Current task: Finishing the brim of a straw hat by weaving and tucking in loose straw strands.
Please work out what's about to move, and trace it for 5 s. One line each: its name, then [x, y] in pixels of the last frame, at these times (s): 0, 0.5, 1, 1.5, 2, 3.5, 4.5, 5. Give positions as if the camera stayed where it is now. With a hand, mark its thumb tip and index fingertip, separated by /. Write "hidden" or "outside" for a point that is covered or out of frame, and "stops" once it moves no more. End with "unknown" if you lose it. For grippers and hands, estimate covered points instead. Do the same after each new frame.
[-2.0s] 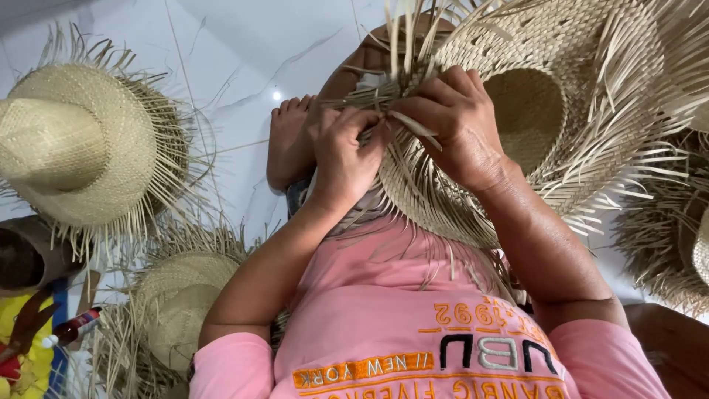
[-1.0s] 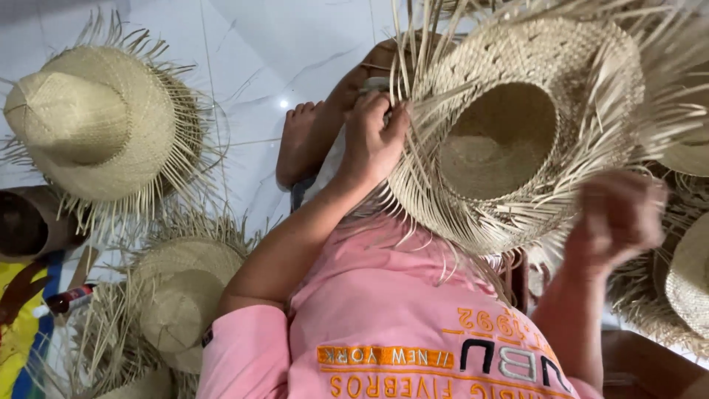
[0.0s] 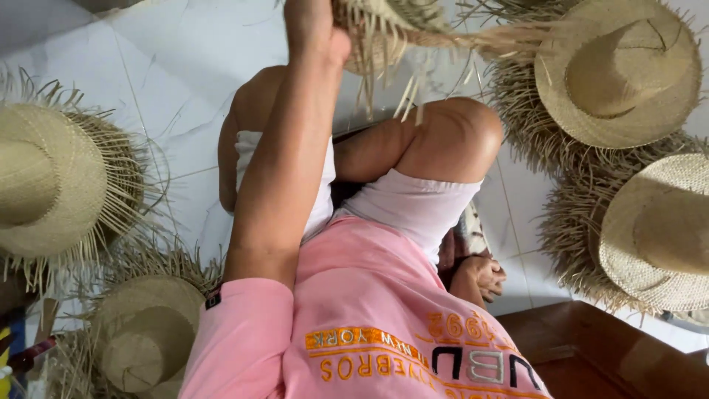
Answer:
unfinished straw hat with long loose strands: [390, 22] [243, 8] [252, 85] [263, 110] [249, 110] [304, 91] [315, 158] [330, 170]
left hand: outside outside [163, 159]/[186, 155] [177, 197]/[185, 183] [181, 222]/[174, 208] [214, 132]/[227, 119] [224, 232]/[234, 235] [213, 269]/[209, 243]
right hand: [511, 261]/[507, 260] [496, 258]/[490, 262] [489, 263]/[481, 272] [489, 252]/[487, 270] [504, 257]/[497, 270] [536, 196]/[553, 195] [341, 261]/[337, 247] [369, 291]/[365, 258]

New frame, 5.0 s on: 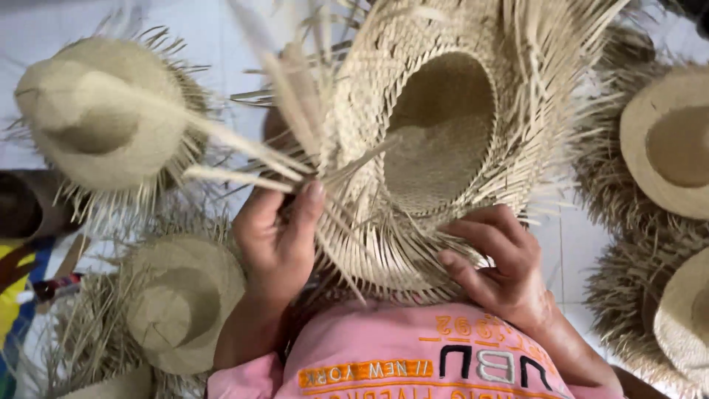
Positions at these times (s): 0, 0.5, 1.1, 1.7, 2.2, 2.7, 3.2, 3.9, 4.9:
unfinished straw hat with long loose strands: [441, 133] [476, 148] [464, 140] [448, 147] [465, 146] [464, 138] [463, 138] [454, 144] [457, 139]
left hand: [320, 193]/[321, 172] [323, 203]/[332, 207] [340, 195]/[344, 201] [329, 198]/[320, 193] [353, 188]/[347, 195] [338, 174]/[341, 175] [320, 188]/[324, 178] [318, 219]/[309, 203] [313, 201]/[326, 195]
right hand: [441, 257]/[444, 227] [417, 266]/[425, 232] [400, 237]/[409, 201] [389, 230]/[387, 204] [361, 182]/[351, 172] [346, 195]/[355, 161] [343, 198]/[352, 167] [343, 205]/[348, 172] [346, 207]/[350, 177]

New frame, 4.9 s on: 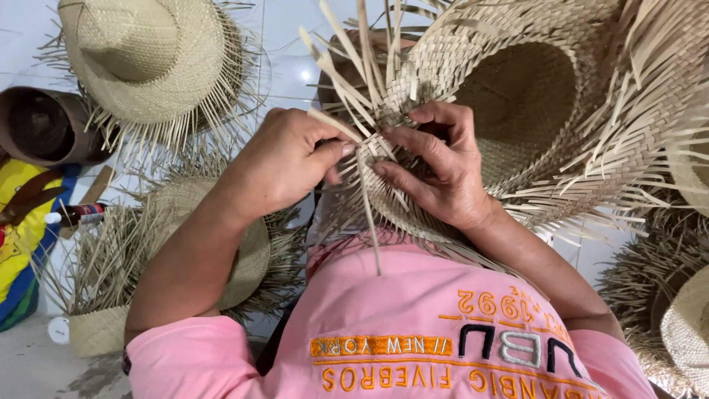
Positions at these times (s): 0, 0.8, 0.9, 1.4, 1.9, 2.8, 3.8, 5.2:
unfinished straw hat with long loose strands: [518, 105] [520, 104] [523, 108] [528, 106] [524, 107] [534, 102] [528, 105] [548, 105]
left hand: [344, 153]/[358, 149] [357, 161]/[366, 157] [356, 163]/[366, 157] [361, 166]/[363, 162] [367, 164]/[367, 155] [368, 161]/[370, 148] [363, 153]/[365, 147] [387, 148]/[373, 131]
right hand: [377, 166]/[389, 132] [386, 172]/[387, 158] [389, 161]/[389, 145] [404, 137]/[420, 131] [391, 173]/[383, 146] [389, 146]/[371, 129] [396, 173]/[377, 152] [395, 136]/[387, 110]

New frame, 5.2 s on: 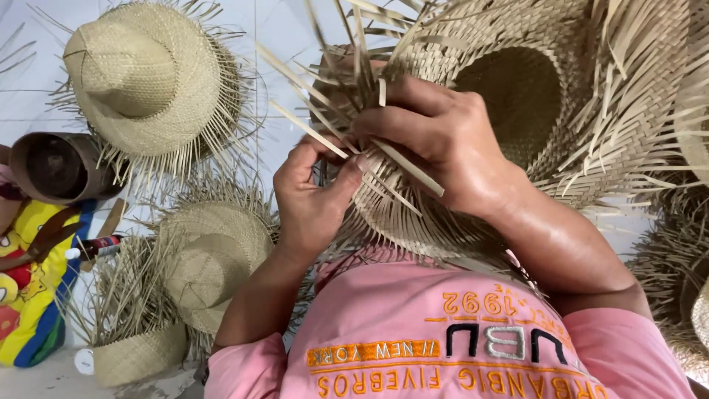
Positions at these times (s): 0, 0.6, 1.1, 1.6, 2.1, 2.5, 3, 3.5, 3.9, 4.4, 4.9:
unfinished straw hat with long loose strands: [510, 111] [490, 115] [492, 116] [492, 116] [498, 117] [491, 118] [497, 119] [496, 114] [498, 112] [493, 115] [489, 118]
left hand: [367, 166]/[352, 151] [362, 148]/[353, 168] [352, 147]/[348, 167] [347, 175]/[343, 169] [229, 252]/[226, 236] [363, 169]/[366, 171] [371, 166]/[356, 154] [355, 159]/[365, 157] [360, 162]/[361, 153] [349, 157]/[350, 162] [324, 199]/[309, 183]
right hand: [370, 155]/[359, 132] [429, 222]/[386, 202] [356, 191]/[354, 182] [359, 177]/[357, 167] [363, 175]/[361, 163] [369, 206]/[367, 199] [376, 168]/[367, 157] [374, 162]/[364, 147] [365, 171]/[361, 143] [359, 199]/[368, 177] [357, 192]/[367, 176]

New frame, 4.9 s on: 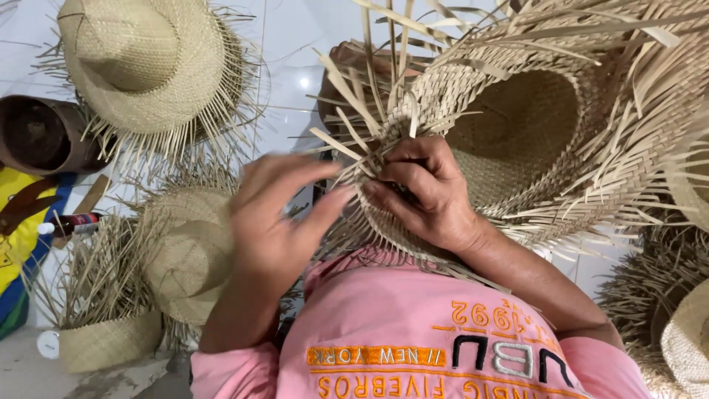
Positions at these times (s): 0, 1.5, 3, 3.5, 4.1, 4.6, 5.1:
left hand: [341, 193]/[328, 175] [352, 168]/[366, 168] [362, 175]/[367, 167] [365, 176]/[372, 159] [368, 169]/[372, 165] [373, 176]/[376, 171] [375, 176]/[377, 167]
right hand: [370, 189]/[383, 174] [372, 190]/[380, 179] [375, 164]/[372, 135] [389, 194]/[372, 170] [403, 186]/[391, 169] [397, 181]/[396, 189] [392, 179]/[389, 185]

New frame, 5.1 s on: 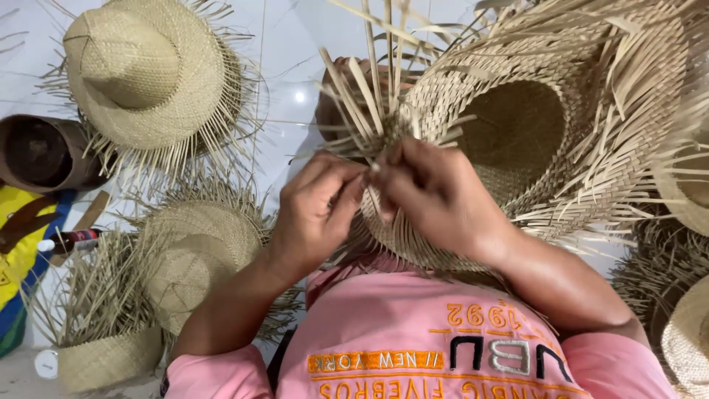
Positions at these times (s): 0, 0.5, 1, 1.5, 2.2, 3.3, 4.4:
unfinished straw hat with long loose strands: [512, 139] [518, 139] [509, 137] [508, 138] [511, 136] [503, 140] [480, 142]
left hand: [367, 184]/[369, 175] [362, 174]/[361, 162] [362, 174]/[363, 166] [370, 175]/[365, 183] [371, 171]/[366, 164] [370, 172]/[366, 157] [374, 171]/[370, 175]
right hand: [382, 185]/[380, 192] [389, 164]/[371, 150] [383, 208]/[372, 187] [388, 197]/[393, 193] [463, 186]/[456, 197] [375, 166]/[376, 164] [392, 212]/[392, 238]

